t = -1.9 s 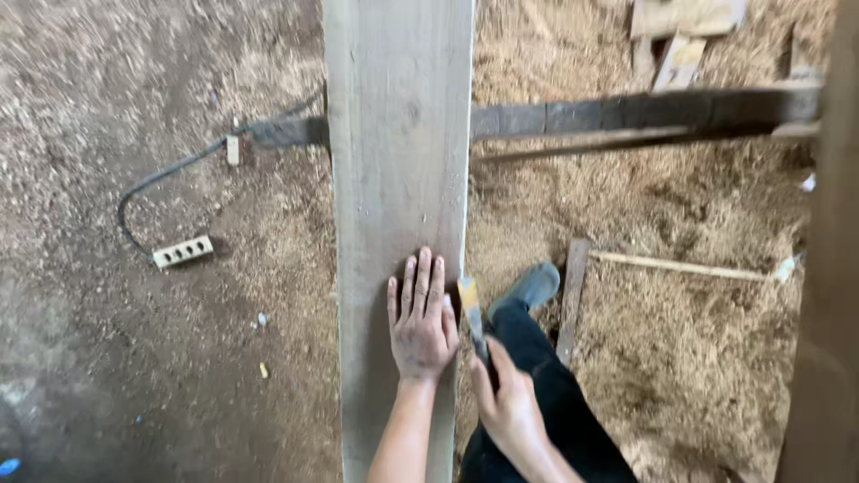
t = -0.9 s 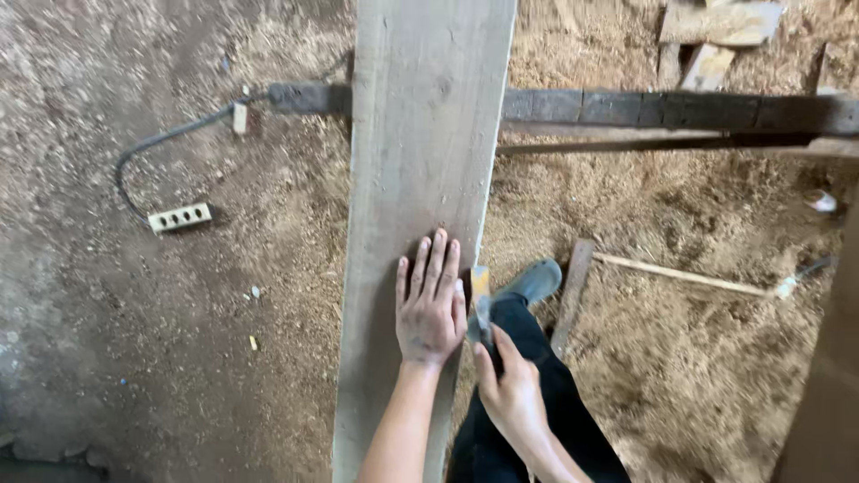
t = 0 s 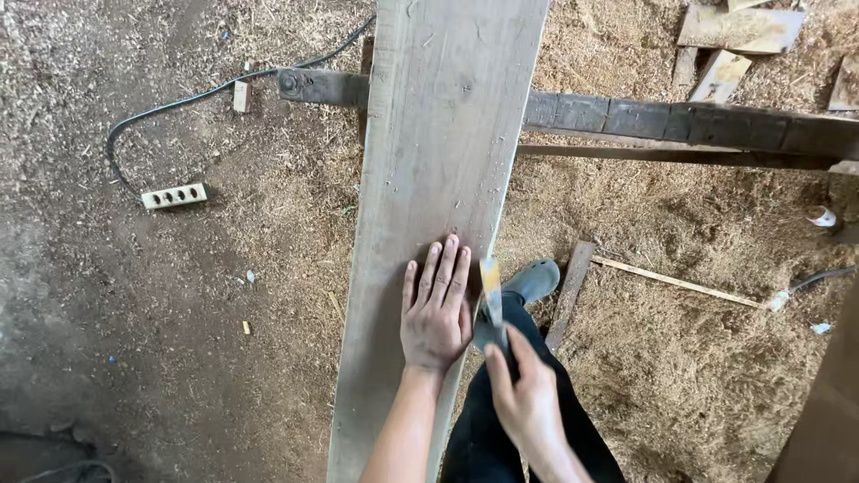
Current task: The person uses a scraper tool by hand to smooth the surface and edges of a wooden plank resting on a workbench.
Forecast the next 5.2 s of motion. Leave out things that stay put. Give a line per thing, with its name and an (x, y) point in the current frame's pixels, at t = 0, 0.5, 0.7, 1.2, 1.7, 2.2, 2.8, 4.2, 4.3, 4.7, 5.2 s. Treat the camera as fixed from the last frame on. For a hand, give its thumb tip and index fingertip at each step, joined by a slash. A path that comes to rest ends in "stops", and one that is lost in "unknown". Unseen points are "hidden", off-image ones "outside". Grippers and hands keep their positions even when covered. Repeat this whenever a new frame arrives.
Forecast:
rusty metal scraper with dark handle: (495, 314) (501, 292) (492, 331) (500, 301) (494, 307) (494, 328) (489, 311) (494, 296) stops
left hand: (459, 293)/(462, 248) (459, 299)/(459, 260) (458, 308)/(452, 269) (455, 323)/(454, 285) (454, 328)/(454, 292) stops
right hand: (492, 328)/(501, 305) (492, 345)/(495, 327) (492, 348)/(498, 325) (491, 347)/(496, 327) (488, 336)/(500, 309) (487, 365)/(501, 336) (486, 341)/(476, 319) (492, 318)/(481, 300) (490, 328)/(480, 312) (493, 329)/(482, 312) (495, 336)/(483, 316)

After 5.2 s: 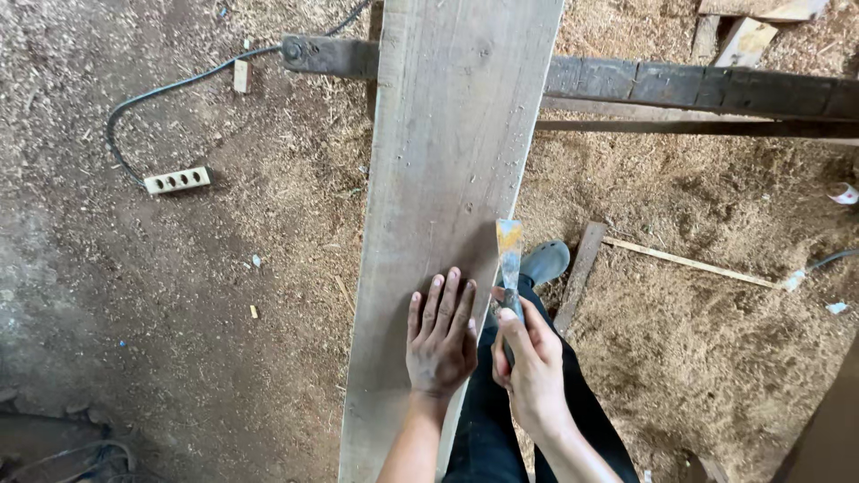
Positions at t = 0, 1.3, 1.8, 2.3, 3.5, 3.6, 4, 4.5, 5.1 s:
rusty metal scraper with dark handle: (510, 284) (505, 313) (510, 307) (495, 319) (501, 318) (498, 318) (499, 295) (509, 272) (495, 324)
right hand: (505, 323)/(492, 301) (502, 333)/(488, 331) (505, 342)/(486, 341) (494, 349)/(476, 345) (497, 336)/(478, 335) (496, 333)/(478, 331) (494, 324)/(478, 324) (502, 300)/(487, 300) (491, 345)/(483, 364)

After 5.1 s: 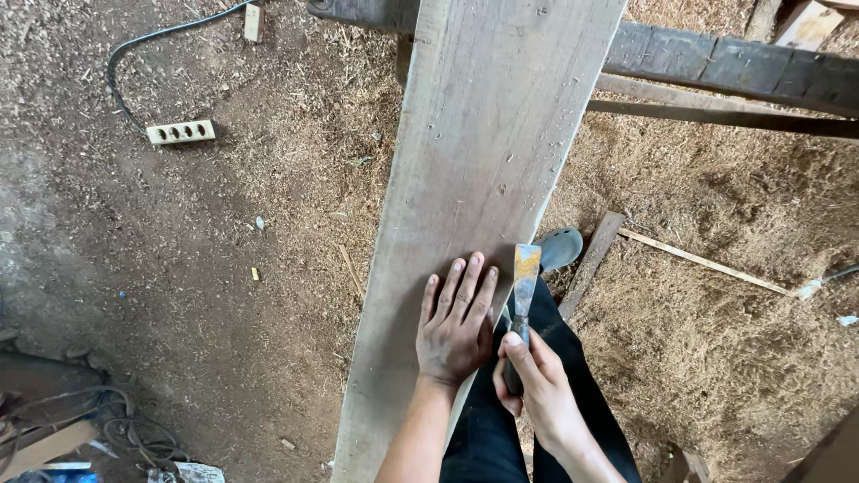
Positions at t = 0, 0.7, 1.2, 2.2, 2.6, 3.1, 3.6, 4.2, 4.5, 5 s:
rusty metal scraper with dark handle: (521, 314) (523, 319) (524, 323) (521, 312) (521, 331) (507, 326) (517, 343) (519, 352) (516, 341) (511, 341)
left hand: (485, 306)/(492, 269) (485, 306)/(492, 268) (486, 306)/(493, 269) (486, 305)/(491, 267) (488, 294)/(492, 257) (490, 290)/(492, 251) (487, 290)/(500, 246) (486, 301)/(493, 261) stops
right hand: (516, 336)/(505, 354) (519, 343)/(505, 361) (524, 345)/(507, 364) (518, 329)/(505, 350) (519, 330)/(507, 353) (514, 351)/(499, 380) (526, 345)/(507, 369) (520, 362)/(508, 389) (522, 356)/(508, 382) (504, 359)/(495, 375)

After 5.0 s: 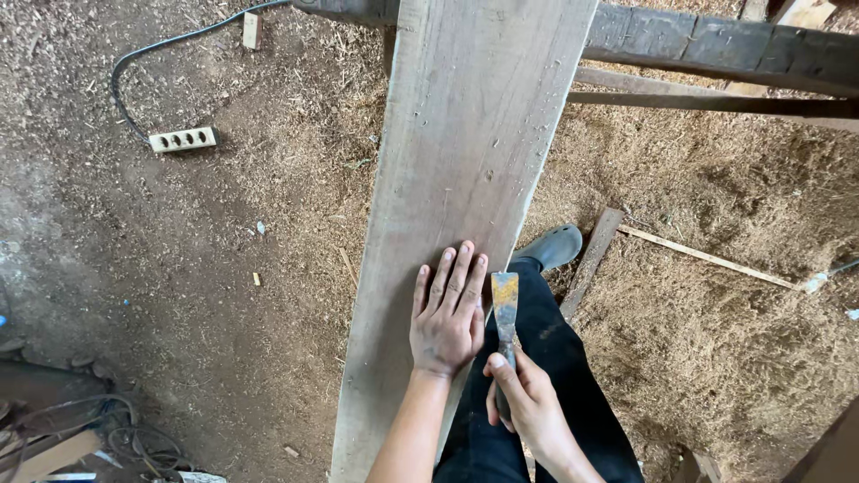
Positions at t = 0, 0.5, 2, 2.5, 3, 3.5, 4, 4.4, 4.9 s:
rusty metal scraper with dark handle: (506, 338) (511, 337) (524, 289) (509, 332) (498, 355) (503, 344) (511, 342) (507, 348) (521, 296)
left hand: (473, 299)/(482, 256) (471, 299)/(481, 257) (476, 305)/(480, 270) (470, 304)/(475, 266) (471, 307)/(473, 270) (472, 304)/(480, 266) (474, 304)/(479, 268) (472, 305)/(481, 269) (470, 311)/(478, 275)
right hand: (499, 356)/(490, 373) (504, 351)/(496, 372) (517, 321)/(504, 355) (511, 330)/(498, 359) (506, 369)/(492, 400) (502, 348)/(491, 379) (503, 356)/(494, 386) (507, 336)/(497, 366) (520, 320)/(509, 354)

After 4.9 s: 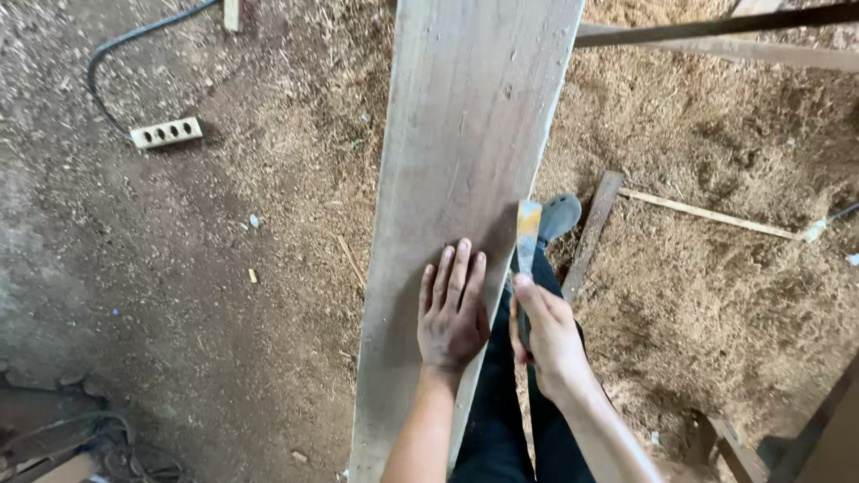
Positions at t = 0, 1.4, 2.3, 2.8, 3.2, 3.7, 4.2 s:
rusty metal scraper with dark handle: (525, 271) (509, 305) (529, 243) (525, 271) (523, 290) (531, 302) (527, 286)
left hand: (473, 290)/(478, 253) (477, 258)/(472, 212) (474, 272)/(470, 232) stops
right hand: (525, 295)/(516, 330) (509, 317)/(502, 348) (523, 276)/(511, 309) (527, 275)/(513, 314) (523, 299)/(513, 328) (530, 311)/(513, 340) (520, 297)/(498, 310)

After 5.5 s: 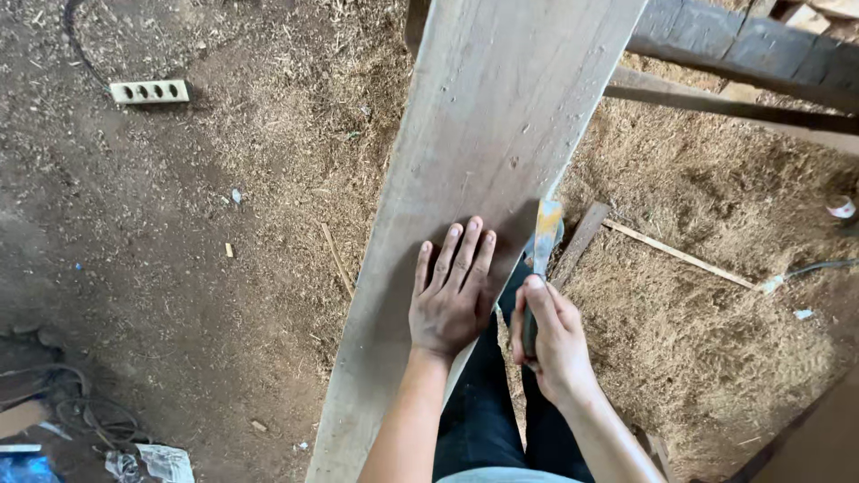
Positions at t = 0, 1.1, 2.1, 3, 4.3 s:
rusty metal scraper with dark handle: (538, 272) (528, 296) (510, 313) (526, 293) (524, 281)
left hand: (482, 276)/(487, 234) (488, 266)/(495, 221) (486, 267)/(489, 224) (492, 264)/(495, 223) (493, 266)/(499, 221)
right hand: (535, 294)/(518, 319) (525, 309)/(509, 335) (510, 311)/(500, 340) (521, 280)/(510, 311) (521, 280)/(509, 308)

